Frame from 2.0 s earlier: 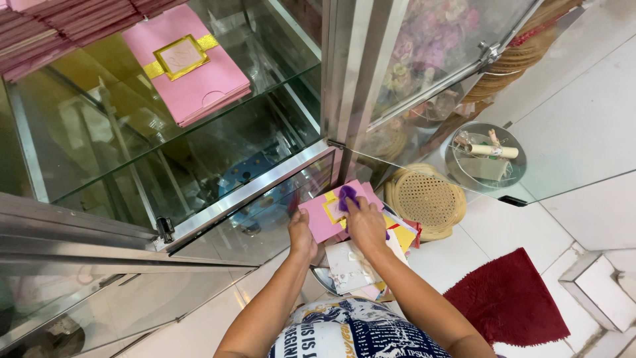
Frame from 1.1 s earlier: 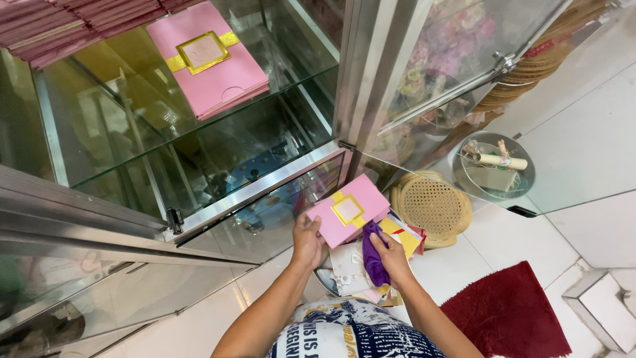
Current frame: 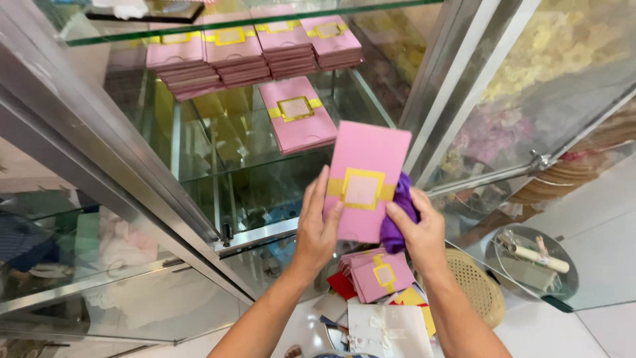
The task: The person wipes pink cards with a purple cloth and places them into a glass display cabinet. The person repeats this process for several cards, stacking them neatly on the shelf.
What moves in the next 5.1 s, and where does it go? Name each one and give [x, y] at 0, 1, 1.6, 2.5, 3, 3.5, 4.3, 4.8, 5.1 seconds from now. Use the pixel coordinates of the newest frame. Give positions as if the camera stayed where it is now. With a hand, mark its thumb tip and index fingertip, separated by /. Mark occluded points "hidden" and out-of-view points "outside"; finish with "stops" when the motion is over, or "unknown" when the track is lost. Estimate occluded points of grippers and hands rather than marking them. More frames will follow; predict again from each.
purple cloth: [397, 215] [341, 117] [350, 116] [335, 113] [336, 111] [335, 109] [334, 109] [352, 109] [355, 128]
pink card with gold band: [365, 184] [293, 103] [296, 109] [298, 116] stops
left hand: [337, 203]/[326, 168] [292, 115]/[263, 100] [280, 103]/[259, 96] [281, 77]/[255, 77] [270, 73]/[251, 77] [271, 75]/[252, 79] [278, 80]/[260, 83] [277, 80]/[260, 82] [261, 90]/[251, 87]
right hand: [388, 204]/[395, 185] [315, 94]/[320, 86] [327, 94]/[328, 86] [309, 94]/[311, 88] [314, 90]/[317, 86] [330, 87]/[331, 81] [327, 96]/[331, 87] [358, 83]/[353, 79] [358, 112]/[357, 99]

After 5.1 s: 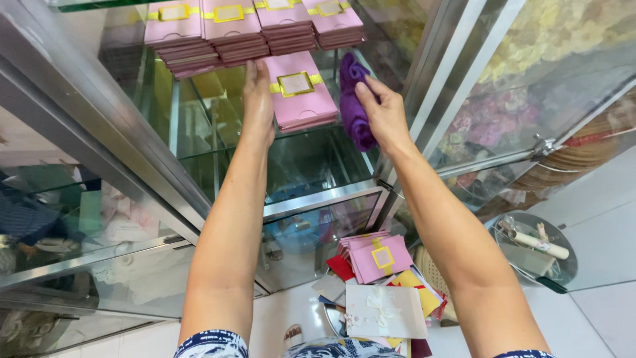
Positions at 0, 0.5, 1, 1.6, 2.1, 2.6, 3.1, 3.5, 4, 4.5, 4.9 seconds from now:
purple cloth: [355, 102] [392, 246] [424, 311] [405, 312] [382, 298] [371, 293] [374, 286] [400, 274] [405, 245] [419, 240] [390, 237]
pink card with gold band: [382, 258] [382, 258] [382, 258] [382, 258] [383, 254] [383, 254] [388, 256] [386, 253] [398, 260] stops
left hand: [259, 62]/[250, 61] [346, 164]/[337, 127] [372, 256]/[382, 248] [366, 267]/[365, 252] [366, 260]/[360, 247] [367, 257]/[362, 249] [371, 257]/[368, 248] [370, 245]/[371, 245] [381, 265]/[383, 254] stops
right hand: [358, 85]/[357, 73] [389, 239]/[381, 230] [417, 289]/[417, 288] [400, 292]/[400, 292] [382, 276]/[382, 280] [372, 272]/[373, 277] [376, 268]/[370, 275] [391, 253]/[391, 260] [402, 249]/[407, 240] [414, 245]/[418, 235] [387, 247]/[389, 236]

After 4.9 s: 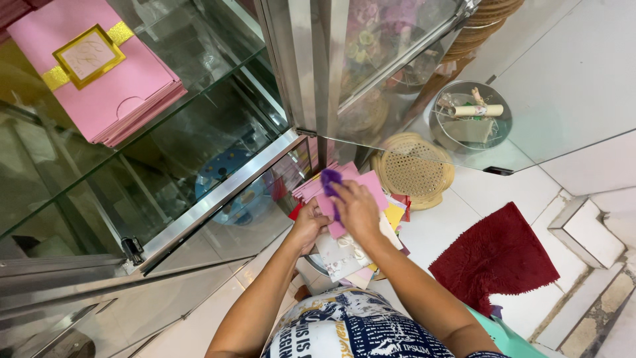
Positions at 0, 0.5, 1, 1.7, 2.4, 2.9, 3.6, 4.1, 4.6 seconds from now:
purple cloth: [332, 188] [361, 176] [308, 204] [297, 195] [309, 172] [324, 158] [290, 204] [362, 191] [333, 221]
pink card with gold band: [352, 202] [345, 205] [336, 190] [317, 190] [324, 200] [317, 200] [316, 191] [282, 178] [276, 186]
left hand: [333, 221]/[332, 200] [324, 221]/[321, 202] [309, 217]/[305, 197] [291, 217]/[286, 195] [296, 217]/[291, 191] [288, 220]/[282, 193] [284, 215]/[279, 189] [249, 219]/[238, 190] [239, 225]/[214, 178]
right hand: [332, 200]/[330, 187] [360, 184]/[361, 170] [312, 220]/[307, 201] [301, 215]/[297, 195] [309, 189]/[309, 168] [323, 174]/[324, 153] [296, 222]/[290, 200] [364, 182]/[365, 162] [300, 203]/[286, 181]

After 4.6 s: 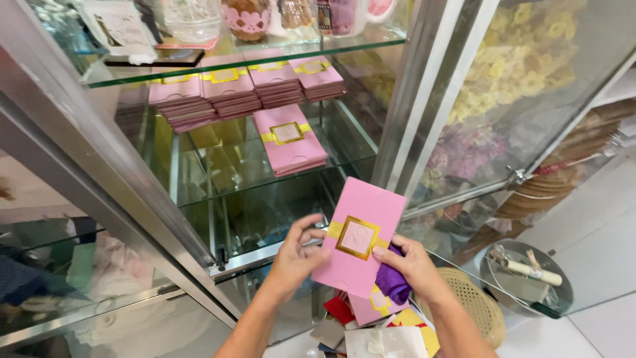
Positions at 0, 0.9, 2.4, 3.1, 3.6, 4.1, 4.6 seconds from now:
purple cloth: [393, 278] [335, 123] [314, 125] [322, 122] [325, 146] [333, 145] [332, 146]
pink card with gold band: [359, 238] [287, 125] [285, 131] stops
left hand: [328, 253]/[320, 218] [265, 123]/[250, 109] [254, 101]/[256, 107] [257, 100]/[252, 110] [263, 121]/[266, 127] [277, 126]/[274, 136] [271, 124]/[276, 134]
right hand: [373, 253]/[365, 239] [326, 98]/[331, 92] [306, 102]/[307, 100] [320, 98]/[316, 97] [314, 117]/[315, 123] [312, 118]/[313, 123] [312, 124]/[315, 125]

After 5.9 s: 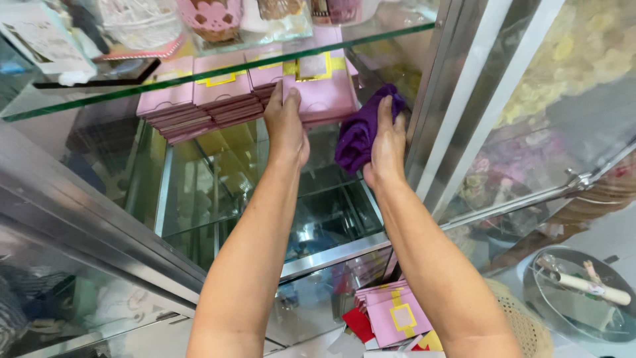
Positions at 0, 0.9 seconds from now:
purple cloth: [362, 132] [345, 112]
pink card with gold band: [317, 75] [326, 57]
stack of pink cards: [319, 85] [329, 66]
left hand: [293, 88]/[278, 78] [321, 85]/[303, 89]
right hand: [387, 93]/[388, 99] [356, 77]/[367, 78]

